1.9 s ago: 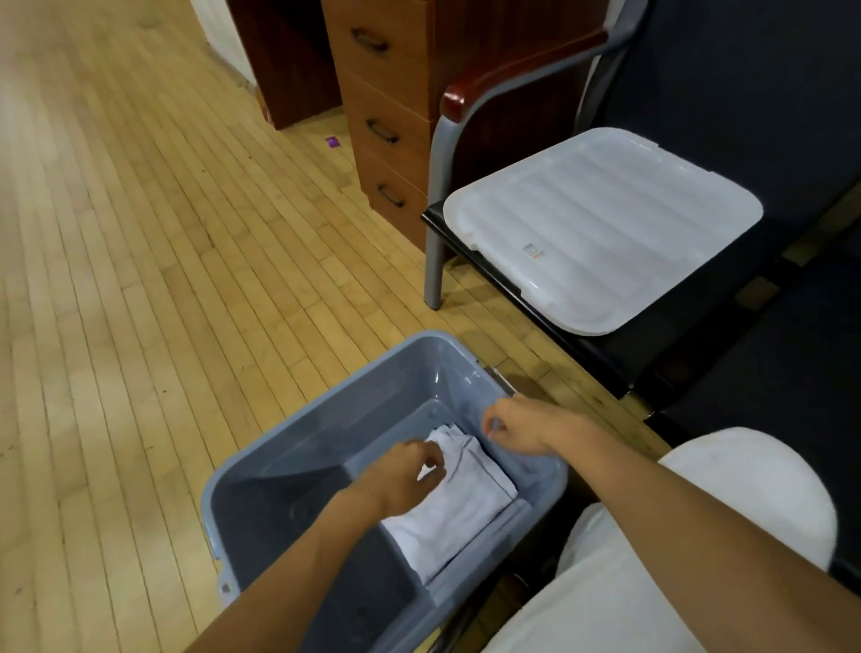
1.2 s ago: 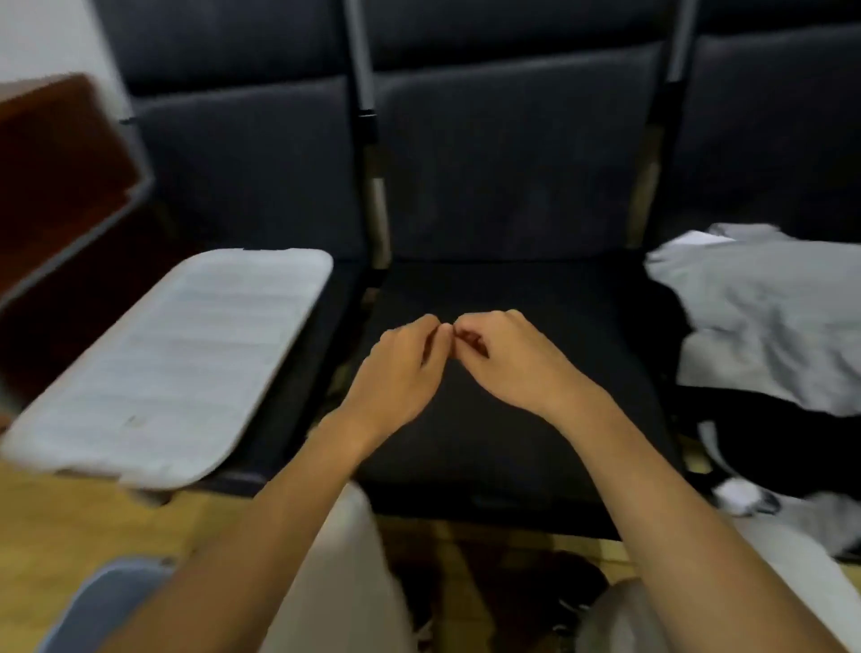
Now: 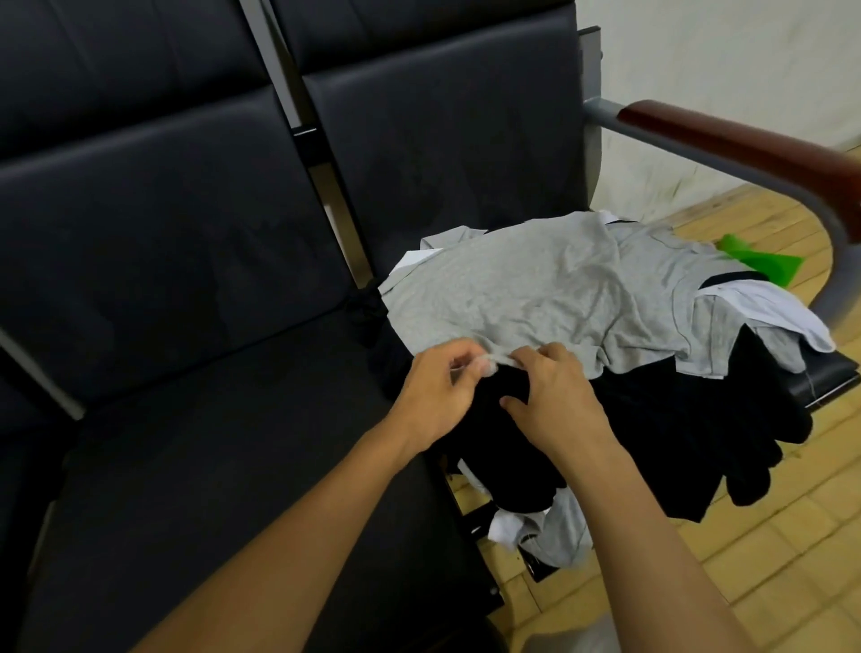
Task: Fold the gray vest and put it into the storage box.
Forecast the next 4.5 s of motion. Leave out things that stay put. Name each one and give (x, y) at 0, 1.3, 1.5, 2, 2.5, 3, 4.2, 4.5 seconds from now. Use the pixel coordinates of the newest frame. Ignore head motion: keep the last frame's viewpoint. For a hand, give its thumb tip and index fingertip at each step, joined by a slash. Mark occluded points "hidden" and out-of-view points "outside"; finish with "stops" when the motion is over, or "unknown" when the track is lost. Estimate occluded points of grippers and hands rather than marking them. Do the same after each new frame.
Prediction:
gray vest: (552, 296) outside (52, 555) (222, 578) (199, 538) (226, 558) (342, 478) (362, 476)
left hand: (483, 361)/(487, 374) outside outside (183, 628)/(190, 596) (380, 447)/(381, 424) (313, 393)/(295, 375) (409, 257)/(416, 250) (445, 259)/(453, 265)
right hand: (506, 394)/(514, 359) (241, 194)/(166, 172) (304, 515)/(326, 497) (346, 500)/(343, 471) (333, 506)/(346, 502) (344, 443)/(359, 433) (532, 325)/(562, 364) (516, 379)/(534, 379)

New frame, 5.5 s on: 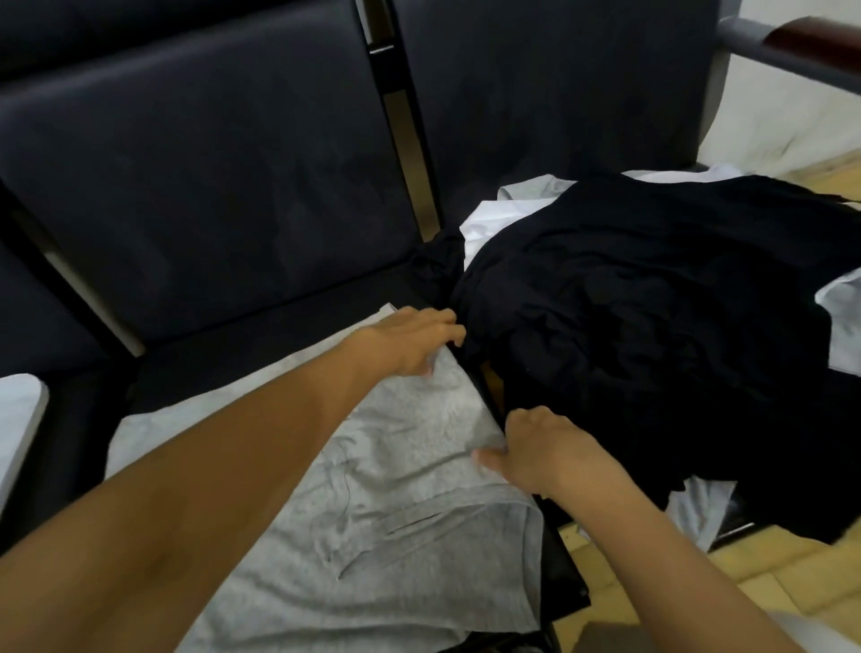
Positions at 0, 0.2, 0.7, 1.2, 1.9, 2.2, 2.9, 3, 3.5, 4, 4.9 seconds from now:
gray vest: (377, 498) (377, 507) (176, 547) hidden hidden hidden (330, 501) (334, 489) (259, 556) (298, 586) (327, 546)
left hand: (431, 366)/(459, 343) (429, 367)/(424, 359) (1, 336)/outside unknown
right hand: (470, 456)/(507, 443) (479, 464)/(494, 450) (333, 387)/(362, 359) unknown

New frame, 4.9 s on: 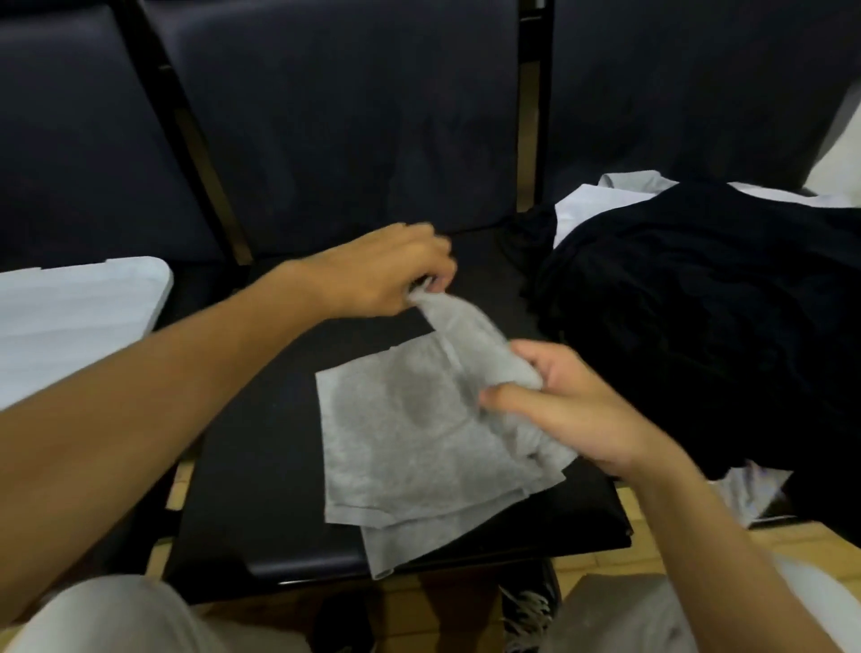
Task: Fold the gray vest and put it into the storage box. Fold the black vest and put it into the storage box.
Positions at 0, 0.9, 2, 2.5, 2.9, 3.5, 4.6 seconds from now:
gray vest: (437, 431) (382, 463) outside outside outside hidden hidden
black vest: (713, 316) (713, 316) (713, 316) (713, 316) (713, 316) (713, 316) (743, 284)
left hand: (425, 297)/(430, 300) (316, 397)/(325, 386) outside outside outside (655, 401)/(663, 355) (715, 294)/(721, 301)
right hand: (475, 394)/(475, 390) (412, 427)/(438, 426) outside outside outside (671, 368)/(677, 357) (739, 374)/(798, 325)

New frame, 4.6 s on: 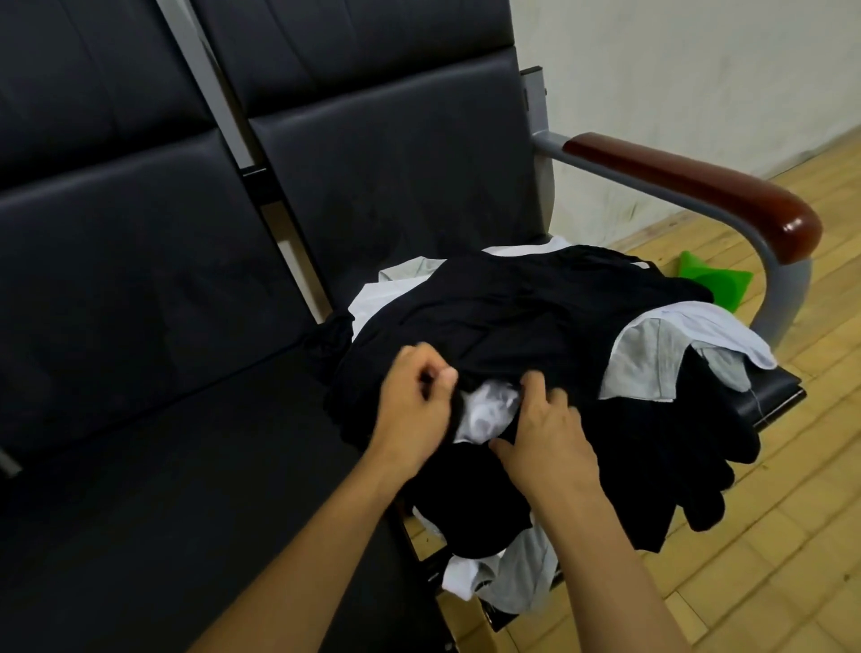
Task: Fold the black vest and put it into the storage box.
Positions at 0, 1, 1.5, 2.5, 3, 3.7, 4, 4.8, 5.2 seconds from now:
black vest: (518, 330) (138, 584) (221, 430) (169, 623) (66, 397) (215, 621) (215, 621) (238, 534) (268, 508)
left hand: (444, 372)/(445, 379) outside outside outside outside outside (170, 608)/(187, 586) (244, 345)/(255, 349) (310, 314)/(308, 293)
right hand: (494, 434)/(524, 373) (247, 368)/(191, 359) (326, 361)/(254, 326) (194, 640)/outside (45, 57)/(0, 65) outside (340, 510)/(353, 467) (324, 395)/(331, 398) (431, 407)/(445, 389)

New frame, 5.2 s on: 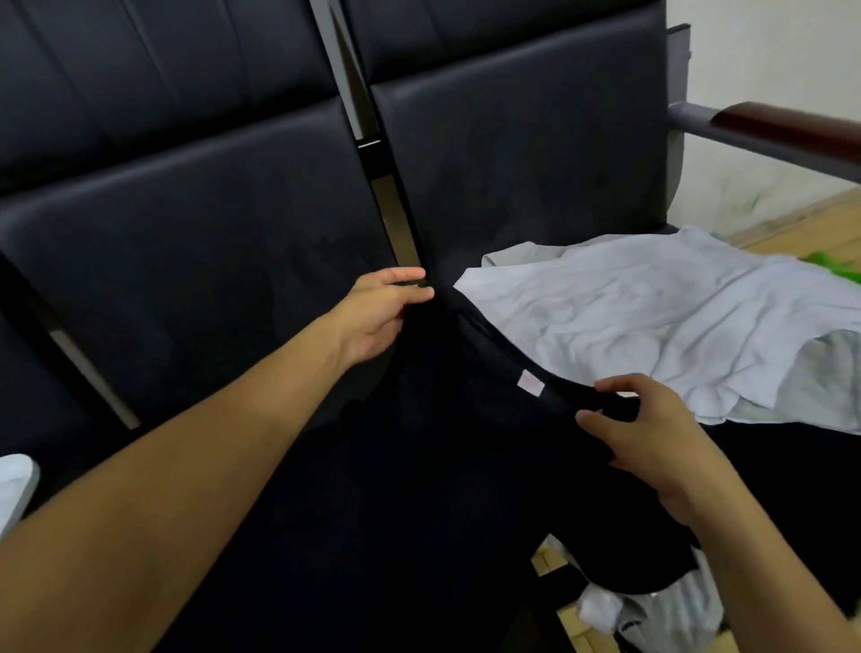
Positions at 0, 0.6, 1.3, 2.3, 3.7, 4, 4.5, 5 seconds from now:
black vest: (383, 498) (396, 512) (425, 515) (292, 631) outside hidden hidden hidden
left hand: (432, 296)/(428, 274) (416, 410)/(405, 386) (452, 359)/(443, 360) (219, 405)/(238, 418) outside unknown
right hand: (572, 412)/(586, 393) (607, 418)/(644, 451) (601, 414)/(625, 427) (356, 577)/(352, 566) (238, 281)/(112, 213) unknown

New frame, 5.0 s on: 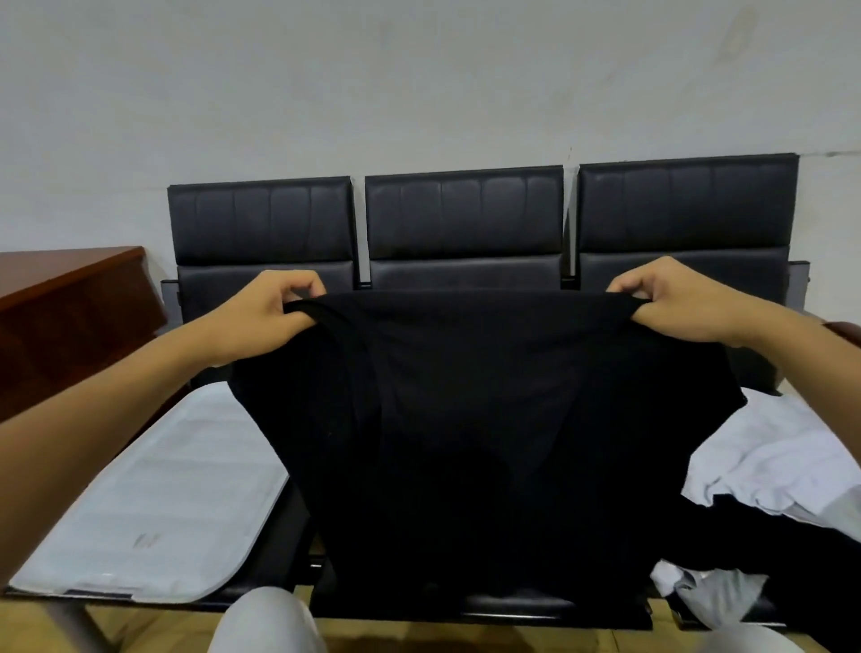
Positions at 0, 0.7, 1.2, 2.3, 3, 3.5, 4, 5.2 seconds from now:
black vest: (478, 438) (474, 436) (474, 486) (479, 528) (525, 532) (542, 484) (483, 514) outside
left hand: (325, 313)/(321, 318) (373, 372)/(382, 381) (399, 403)/(403, 408) (437, 509)/(437, 510) (580, 474)/(585, 472) (569, 412)/(574, 411) (426, 430)/(451, 448) outside
right hand: (612, 317)/(595, 324) (546, 365)/(537, 370) (530, 400)/(521, 404) (571, 538)/(591, 510) (586, 545)/(610, 524) (618, 445)/(616, 450) (500, 484)/(494, 482) outside

